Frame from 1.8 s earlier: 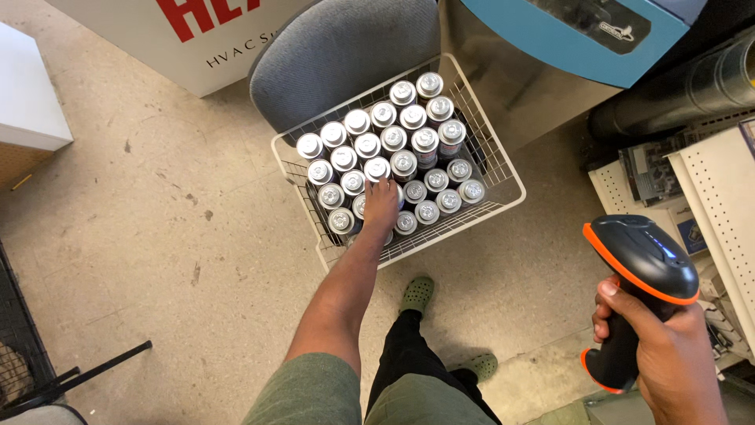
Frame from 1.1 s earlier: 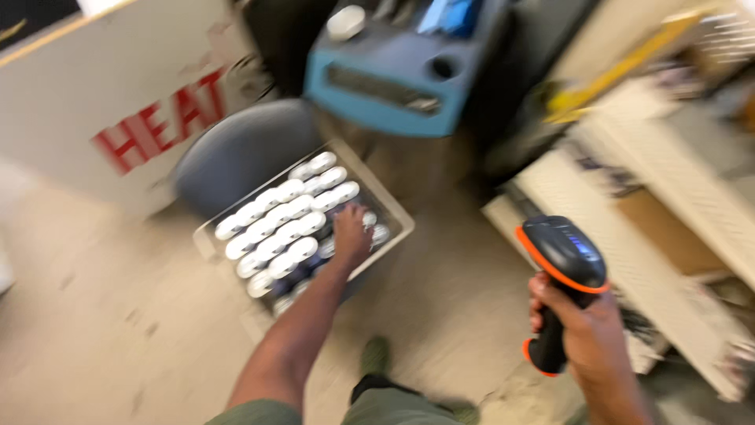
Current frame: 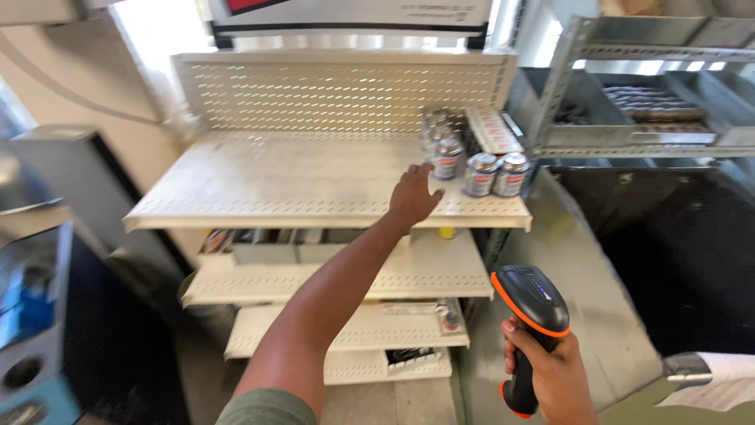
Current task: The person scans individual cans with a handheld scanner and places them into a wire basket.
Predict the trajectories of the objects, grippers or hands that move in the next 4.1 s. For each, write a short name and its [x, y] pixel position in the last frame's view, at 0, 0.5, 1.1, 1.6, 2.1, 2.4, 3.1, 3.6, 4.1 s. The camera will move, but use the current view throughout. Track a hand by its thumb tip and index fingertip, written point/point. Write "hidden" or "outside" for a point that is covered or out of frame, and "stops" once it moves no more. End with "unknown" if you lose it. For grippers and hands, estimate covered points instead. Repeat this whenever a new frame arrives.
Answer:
black and orange barcode scanner: [530, 321] [510, 246] [451, 270] [265, 399] outside outside outside outside [314, 360]
small metal can with red, white and blue label: [446, 159] [450, 152] [361, 217] [143, 377] outside outside outside hidden hidden
left hand: [442, 191]/[433, 168] [461, 158]/[441, 137] [353, 225]/[345, 209] [142, 393]/[119, 379] outside outside outside outside [229, 296]/[223, 280]
right hand: [508, 326]/[506, 333] [490, 248]/[493, 254] [437, 280]/[436, 284] outside outside outside outside outside [299, 377]/[302, 379]

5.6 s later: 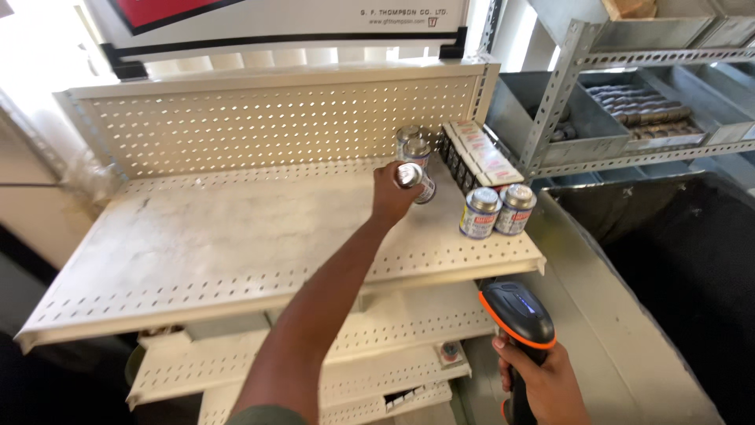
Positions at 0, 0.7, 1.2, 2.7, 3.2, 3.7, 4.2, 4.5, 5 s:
black and orange barcode scanner: [519, 334] outside outside outside outside [427, 421] [478, 302] [492, 289] [473, 323]
small metal can with red, white and blue label: [414, 182] outside outside outside hidden hidden hidden hidden hidden
small metal can with red, white and blue label: [416, 152] [416, 152] [416, 152] [416, 152] [416, 152] [416, 152] [416, 152] [415, 156] [387, 181]
left hand: [420, 188]/[405, 165] outside outside outside outside [303, 291]/[302, 275] [420, 176]/[398, 145] [425, 165]/[405, 143] [394, 193]/[374, 166]
right hand: [497, 342]/[503, 352] outside outside outside outside outside [458, 313]/[458, 319] [471, 298]/[471, 305] [452, 337]/[458, 349]

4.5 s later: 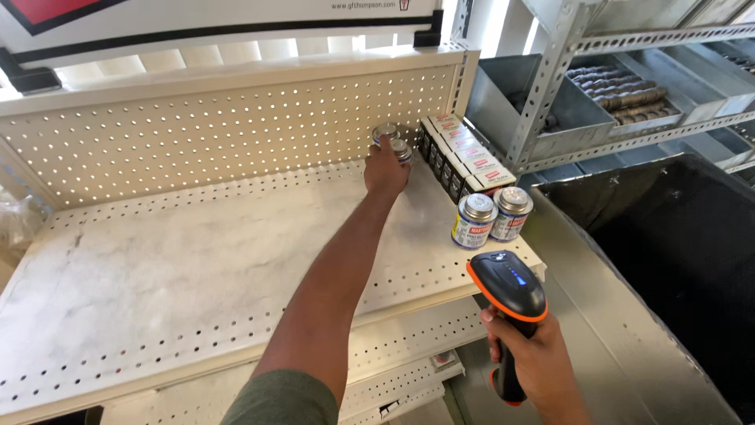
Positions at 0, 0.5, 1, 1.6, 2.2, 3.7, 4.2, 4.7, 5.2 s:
black and orange barcode scanner: [507, 306] [497, 352] outside outside outside outside outside [524, 325] [476, 245]
small metal can with red, white and blue label: [399, 155] [376, 189] outside outside outside hidden hidden hidden hidden
left hand: [410, 163]/[387, 141] [385, 202]/[359, 174] outside outside outside outside [342, 323]/[329, 301] [397, 180]/[378, 155] [392, 146]/[378, 120]
right hand: [486, 318]/[486, 325] [475, 371]/[482, 383] outside outside outside outside outside [498, 339]/[503, 354] [454, 256]/[463, 278]

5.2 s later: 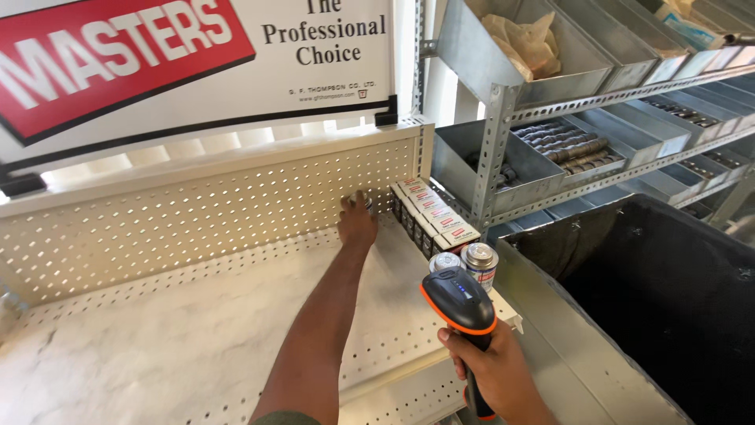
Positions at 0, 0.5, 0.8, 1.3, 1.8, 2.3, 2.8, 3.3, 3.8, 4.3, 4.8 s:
black and orange barcode scanner: [460, 320] [447, 333] [430, 394] outside outside hidden hidden hidden hidden hidden outside
small metal can with red, white and blue label: [365, 208] [347, 223] [288, 287] outside outside hidden hidden hidden hidden hidden hidden
left hand: [375, 216]/[360, 194] [358, 222]/[335, 209] [299, 289]/[267, 269] outside outside unknown
right hand: [440, 334]/[453, 356] [430, 347]/[439, 361] [410, 419]/outside outside outside unknown

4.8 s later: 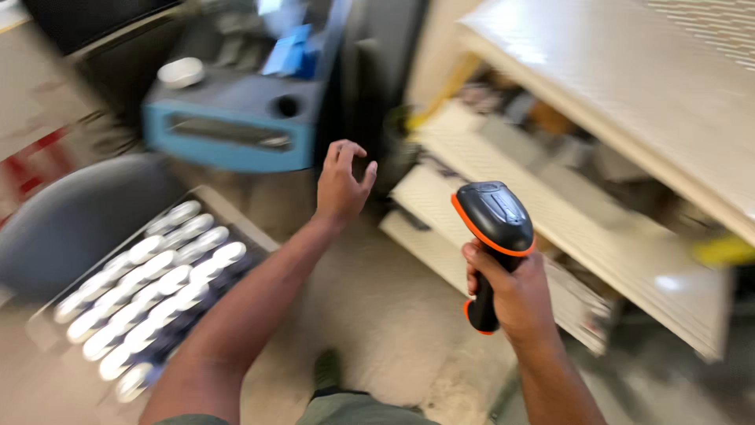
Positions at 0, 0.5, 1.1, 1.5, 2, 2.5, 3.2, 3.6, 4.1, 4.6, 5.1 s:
black and orange barcode scanner: [492, 238] outside outside outside outside [578, 298] [269, 277] [196, 295] [198, 292] [244, 288] [568, 311]
small metal can with red, white and blue label: outside outside outside outside [723, 187] [451, 162] [176, 234] [172, 334] [176, 344] hidden hidden
left hand: [372, 166]/[362, 158] outside outside outside [730, 190]/[711, 151] [441, 181]/[416, 139] [191, 253]/[166, 211] [183, 346]/[179, 310] [175, 356]/[186, 325] [196, 333]/[190, 310] [429, 219]/[429, 209]
right hand: [465, 250]/[471, 254] outside outside outside outside [547, 311]/[558, 323] [250, 297]/[257, 300] [181, 316]/[190, 318] [187, 313]/[195, 318] [230, 310]/[238, 316] [533, 319]/[537, 321]

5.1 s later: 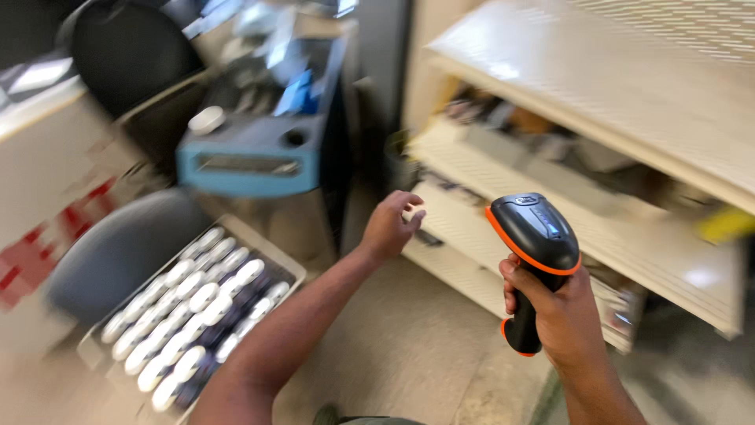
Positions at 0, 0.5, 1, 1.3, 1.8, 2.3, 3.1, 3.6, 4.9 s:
black and orange barcode scanner: [532, 255] outside outside outside outside outside [637, 287] [494, 261] [296, 265]
small metal can with red, white and blue label: outside outside outside outside outside outside [558, 178] [353, 232] [223, 342]
left hand: [423, 213]/[422, 204] outside outside outside outside outside [533, 204]/[510, 151] [357, 251]/[351, 211] [220, 346]/[229, 326]
right hand: [504, 266]/[509, 269] outside outside outside outside outside [605, 298]/[605, 303] [471, 274]/[473, 277] [281, 281]/[287, 285]

